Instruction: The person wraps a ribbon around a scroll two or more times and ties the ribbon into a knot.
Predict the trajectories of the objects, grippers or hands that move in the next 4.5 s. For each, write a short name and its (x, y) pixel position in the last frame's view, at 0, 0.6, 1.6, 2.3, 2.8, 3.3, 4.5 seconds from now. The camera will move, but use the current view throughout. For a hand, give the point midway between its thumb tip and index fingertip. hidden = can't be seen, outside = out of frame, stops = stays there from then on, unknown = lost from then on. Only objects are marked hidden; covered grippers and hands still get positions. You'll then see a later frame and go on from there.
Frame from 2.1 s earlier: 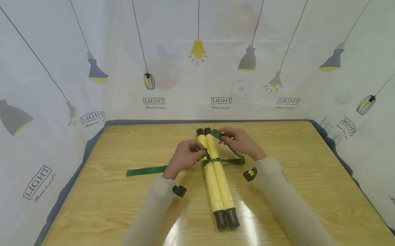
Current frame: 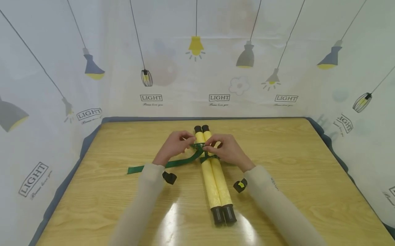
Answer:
left hand: (197, 139) (195, 148) (196, 165) (219, 164) (209, 156) (205, 145) (203, 146)
right hand: (205, 147) (206, 147) (209, 143) (209, 142) (208, 143) (205, 144) (216, 164)

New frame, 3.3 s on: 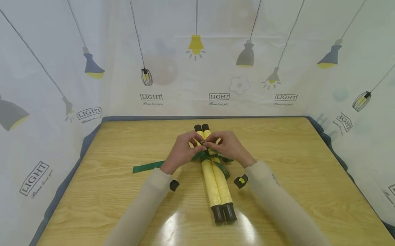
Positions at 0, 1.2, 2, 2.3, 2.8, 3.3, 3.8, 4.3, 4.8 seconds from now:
left hand: (205, 144) (203, 145) (196, 145) (192, 146) stops
right hand: (206, 143) (216, 163) (236, 168) (244, 175) (253, 183) (245, 173) (228, 157) (213, 151) (213, 152)

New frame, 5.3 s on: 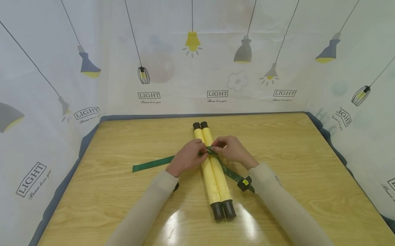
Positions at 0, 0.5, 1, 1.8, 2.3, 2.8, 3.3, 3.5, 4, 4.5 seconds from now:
left hand: (207, 153) (207, 150) (207, 149) (201, 143) (194, 144) (190, 144) (193, 147) (193, 148) (190, 150) (187, 152)
right hand: (212, 147) (213, 146) (212, 148) (212, 148) (220, 146) (234, 145) (229, 147) (232, 147) (240, 148) (242, 150)

